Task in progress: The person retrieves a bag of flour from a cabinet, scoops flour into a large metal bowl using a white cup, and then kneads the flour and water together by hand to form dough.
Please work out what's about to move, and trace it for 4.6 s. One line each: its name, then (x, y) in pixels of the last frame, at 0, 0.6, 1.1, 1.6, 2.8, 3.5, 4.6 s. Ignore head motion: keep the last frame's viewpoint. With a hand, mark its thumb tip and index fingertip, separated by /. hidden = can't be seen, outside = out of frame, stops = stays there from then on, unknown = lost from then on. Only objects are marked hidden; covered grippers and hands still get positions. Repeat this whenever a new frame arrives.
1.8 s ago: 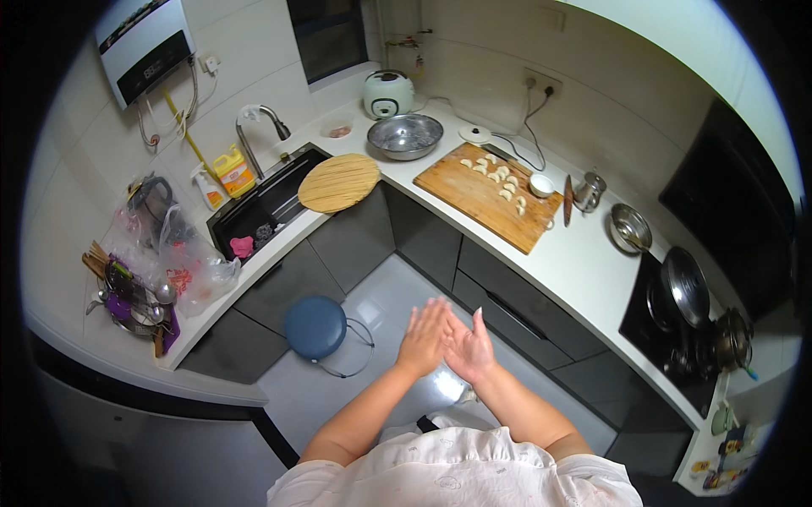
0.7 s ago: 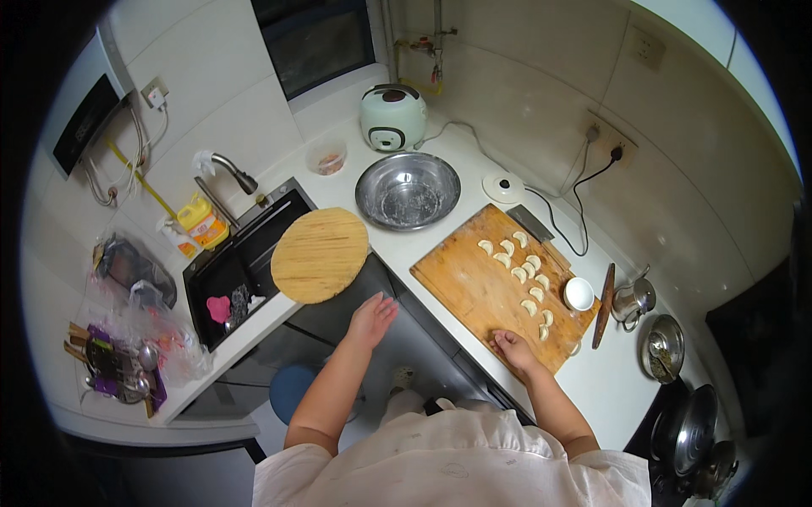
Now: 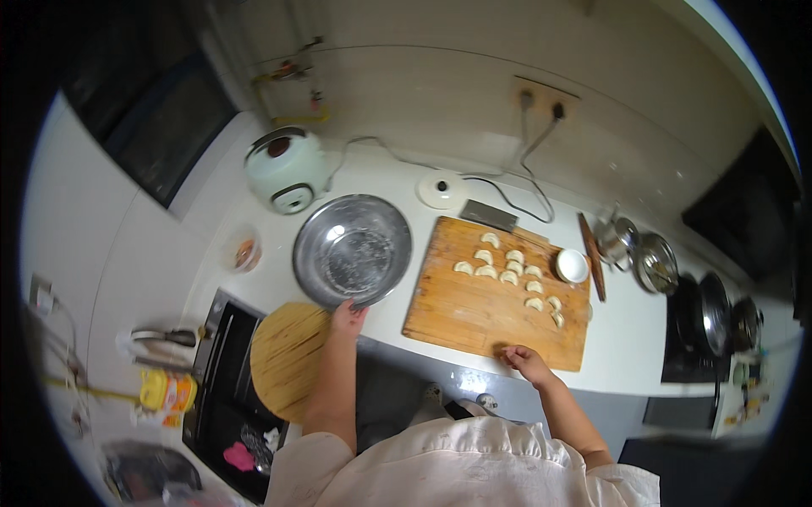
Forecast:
large metal mixing bowl: (353, 252) (520, 296) (640, 358) (632, 350) (673, 400) (632, 352) (652, 363)
left hand: (350, 295)/(354, 294) (453, 342)/(455, 331) (578, 379)/(568, 361) (538, 378)/(524, 364) (552, 382)/(555, 375) (500, 371)/(504, 363) (439, 360)/(450, 372)
right hand: (509, 351)/(503, 351) (560, 365)/(546, 361) (622, 400)/(615, 399) (623, 390)/(619, 389) (614, 417)/(606, 408) (615, 393)/(611, 391) (583, 384)/(573, 392)

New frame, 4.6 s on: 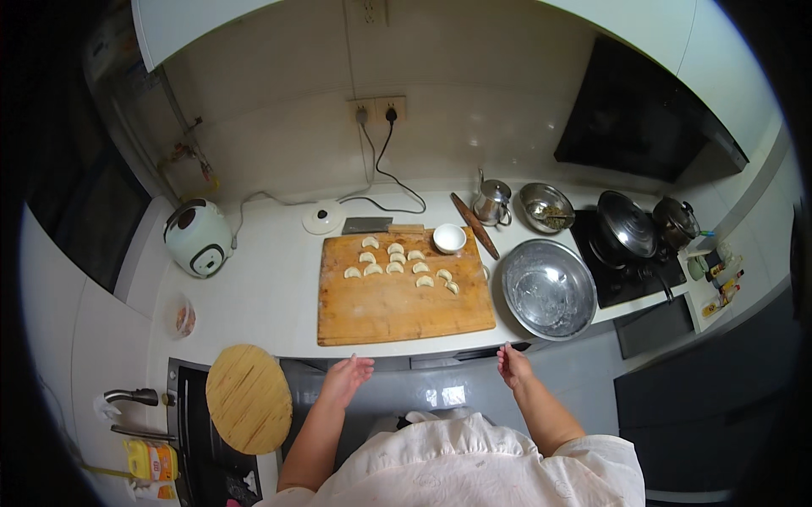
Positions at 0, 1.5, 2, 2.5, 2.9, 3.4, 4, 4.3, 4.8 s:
white cabinet door: (203, 20) outside hidden hidden hidden hidden hidden hidden hidden
white flour bag with red print: hidden hidden hidden outside outside outside outside (202, 12) (250, 281)
left hand: (351, 354)/(365, 362) (226, 159)/(163, 93) unknown
right hand: (510, 338)/(504, 349) (313, 52)/(309, 7) (171, 83)/(147, 38) outside outside outside unknown

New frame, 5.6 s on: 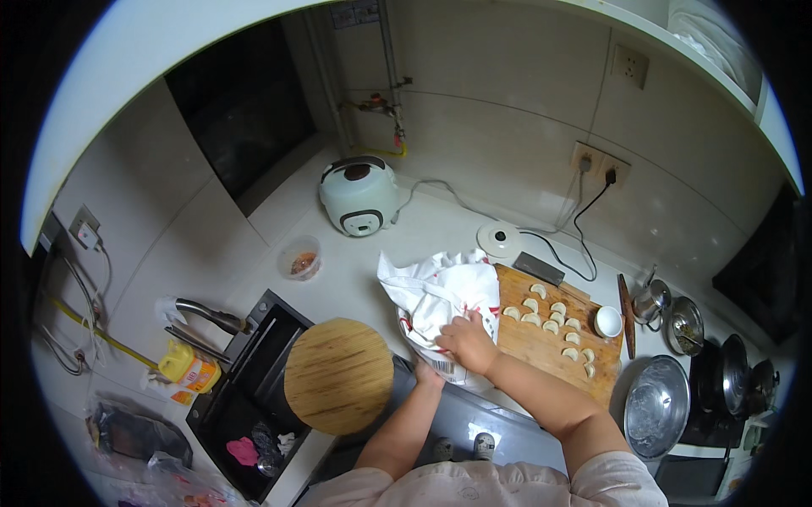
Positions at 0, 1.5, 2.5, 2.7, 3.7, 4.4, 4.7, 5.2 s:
white flour bag with red print: (441, 308) (469, 323) (479, 327) (475, 331) (468, 319) (460, 318) (496, 315) (513, 325)
small white cup: (608, 322) (608, 322) (608, 322) (608, 322) (612, 319) (610, 309) (664, 353) (664, 401)
left hand: (419, 340)/(431, 327) (435, 263)/(428, 276) (441, 349)/(436, 354) (444, 357)/(439, 362) (400, 288)/(400, 243) (391, 297)/(375, 266) (425, 284)/(403, 246) (454, 288)/(427, 253)
right hand: (450, 349)/(443, 343) (490, 348)/(486, 341) (451, 312)/(456, 304) (429, 310)/(445, 306) (597, 317)/(607, 317) (608, 325)/(607, 316) (663, 360)/(664, 358) (656, 414)/(668, 394)

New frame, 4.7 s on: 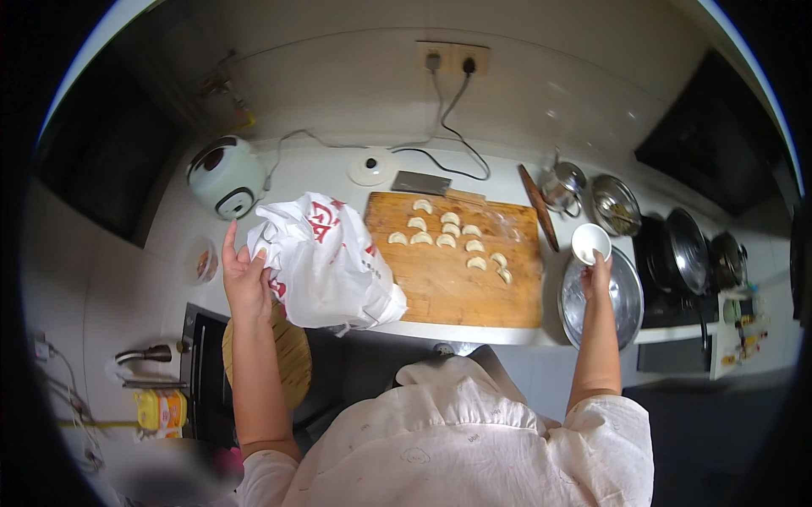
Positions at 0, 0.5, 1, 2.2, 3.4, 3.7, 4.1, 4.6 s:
white flour bag with red print: (324, 266) (334, 265) (331, 266) (329, 270) (337, 271) (352, 264) stops
small white cup: (590, 243) (606, 296) (500, 206) (181, 286) hidden hidden hidden hidden
left hand: (267, 253)/(239, 224) (292, 247)/(262, 221) (272, 257)/(244, 225) (235, 232)/(237, 232) (253, 259)/(248, 250) (288, 288)/(290, 281) (296, 296)/(309, 285) (295, 296)/(311, 288)
right hand: (592, 250)/(594, 247) (603, 309)/(611, 285) (528, 196)/(523, 184) (258, 239)/(244, 214) (301, 253)/(301, 241) (304, 244)/(301, 229) (310, 255)/(305, 245) (308, 259)/(310, 254)

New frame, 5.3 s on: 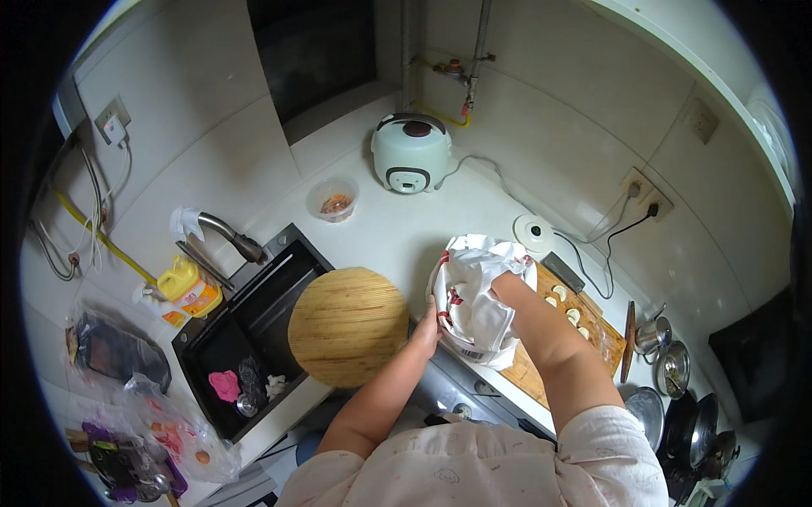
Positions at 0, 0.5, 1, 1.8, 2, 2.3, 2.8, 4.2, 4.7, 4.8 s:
white flour bag with red print: (482, 302) (495, 295) (501, 299) (494, 289) (494, 289) (494, 289) (494, 289) (494, 289) (496, 303) (499, 303)
small white cup: hidden hidden (531, 249) (594, 271) (622, 310) (639, 406) (626, 443) (650, 364) (544, 245) (531, 245)
left hand: (430, 295)/(443, 300) (476, 262)/(457, 239) (519, 263)/(506, 233) (573, 315)/(581, 281) (614, 367)/(637, 341) (630, 383)/(647, 363) (611, 382)/(626, 367) (542, 282)/(545, 270) (509, 246)/(498, 230) (505, 243)/(496, 231)
right hand: (470, 279)/(468, 274) (484, 241)/(478, 239) (542, 234)/(535, 253) (618, 264)/(599, 266) (643, 308)/(626, 306) (652, 411)/(642, 407) (624, 446)/(638, 444) (663, 370)/(652, 370) (556, 248)/(563, 226) (536, 250)/(547, 222)

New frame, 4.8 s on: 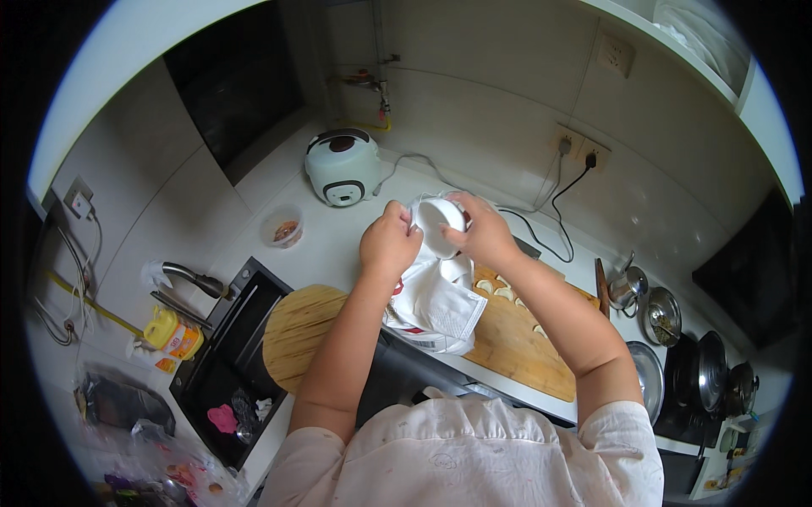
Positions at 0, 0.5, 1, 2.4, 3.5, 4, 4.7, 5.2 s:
small white cup: (439, 226) hidden hidden (475, 247) (630, 418) (628, 414) (632, 398) (632, 381)
left hand: (415, 230)/(403, 221) (405, 239)/(396, 235) (378, 303)/(387, 302) (361, 265)/(357, 251) (566, 352)/(580, 345) (573, 348)/(588, 342) (548, 339)/(563, 332) (528, 338)/(543, 328)
right hand: (443, 229)/(452, 200) (414, 251)/(414, 245) (395, 270)/(395, 259) (496, 243)/(483, 255) (630, 422)/(640, 421) (629, 419)/(640, 419) (638, 408)/(628, 404) (639, 389)/(630, 383)

